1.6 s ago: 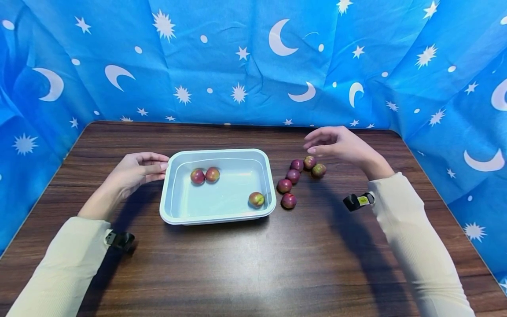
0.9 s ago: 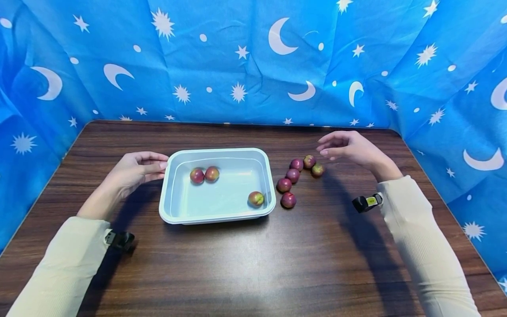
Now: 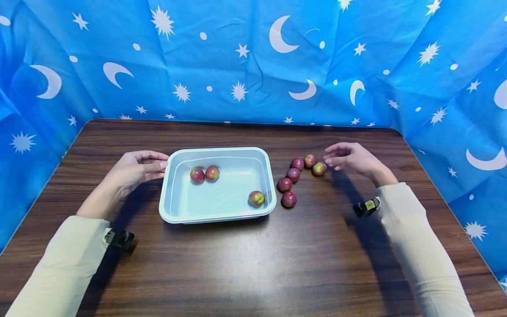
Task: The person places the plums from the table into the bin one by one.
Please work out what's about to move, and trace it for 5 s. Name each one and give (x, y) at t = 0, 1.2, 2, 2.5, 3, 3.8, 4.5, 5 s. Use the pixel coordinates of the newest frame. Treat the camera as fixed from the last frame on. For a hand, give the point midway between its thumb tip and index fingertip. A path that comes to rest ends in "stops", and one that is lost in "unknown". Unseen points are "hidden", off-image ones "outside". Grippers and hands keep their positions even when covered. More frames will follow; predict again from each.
yellow-green plum: (319, 168) (318, 170) (318, 170) (319, 170) (320, 170) (325, 167) (322, 158) (318, 153)
right hand: (324, 156) (320, 163) (319, 164) (320, 163) (322, 164) (324, 161) (322, 151) (318, 147)

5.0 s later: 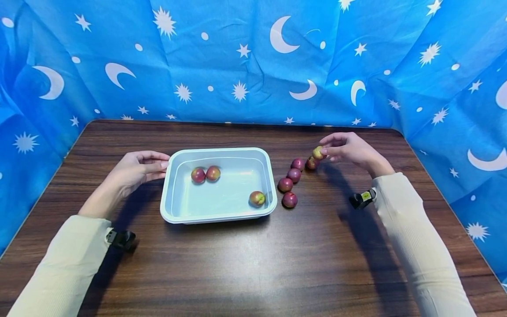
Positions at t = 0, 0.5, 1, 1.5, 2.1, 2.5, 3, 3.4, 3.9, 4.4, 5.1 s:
yellow-green plum: (319, 153) (315, 148) (312, 146) (308, 143) (297, 137) (287, 134) (274, 136) (263, 146) (254, 156) (253, 176) (253, 176)
right hand: (319, 147) (314, 143) (310, 140) (306, 137) (295, 130) (285, 128) (271, 129) (260, 136) (252, 147) (254, 150) (267, 146)

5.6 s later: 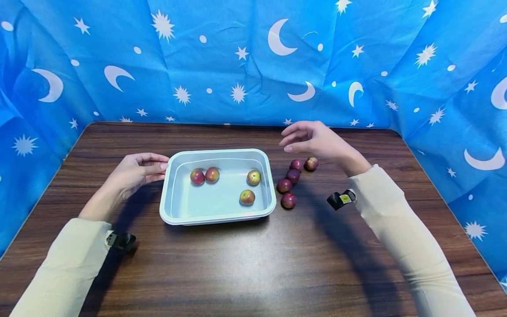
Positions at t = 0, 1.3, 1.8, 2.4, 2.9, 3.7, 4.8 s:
right hand: (280, 141) (312, 139) (315, 149) (312, 156) stops

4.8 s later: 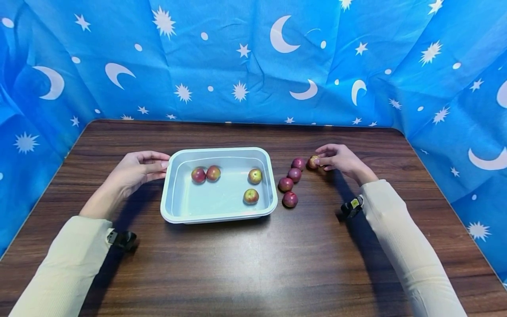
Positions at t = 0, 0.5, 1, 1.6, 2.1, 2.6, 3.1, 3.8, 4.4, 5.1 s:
red and yellow plum: (314, 162) (316, 155) (318, 147) (311, 138) (298, 132) (277, 141) (260, 153) (188, 207) stops
right hand: (313, 156) (316, 149) (317, 142) (309, 133) (296, 127) (275, 134) (258, 146) (256, 149) (267, 146) (288, 142)

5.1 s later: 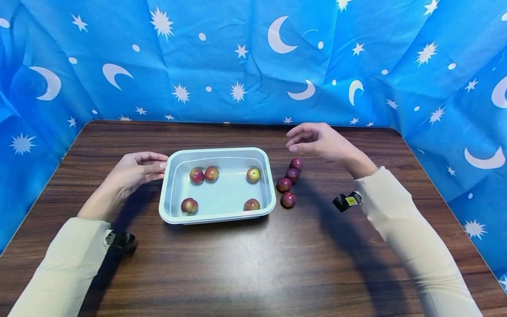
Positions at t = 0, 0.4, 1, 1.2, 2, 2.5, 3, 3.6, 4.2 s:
right hand: (286, 142) (300, 142) (305, 149) (303, 153) (299, 157) (297, 158) (296, 159) (298, 159) (302, 157)

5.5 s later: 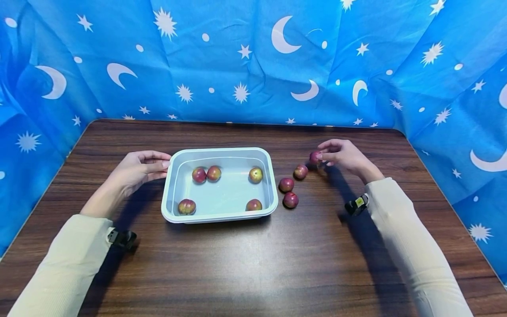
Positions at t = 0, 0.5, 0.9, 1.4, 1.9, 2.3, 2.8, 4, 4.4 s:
dark red plum: (315, 157) (318, 151) (319, 146) (317, 140) (312, 135) (304, 131) (287, 135) (254, 166) (258, 198)
right hand: (316, 151) (317, 145) (318, 141) (317, 135) (310, 128) (302, 124) (284, 127) (251, 159) (254, 157)

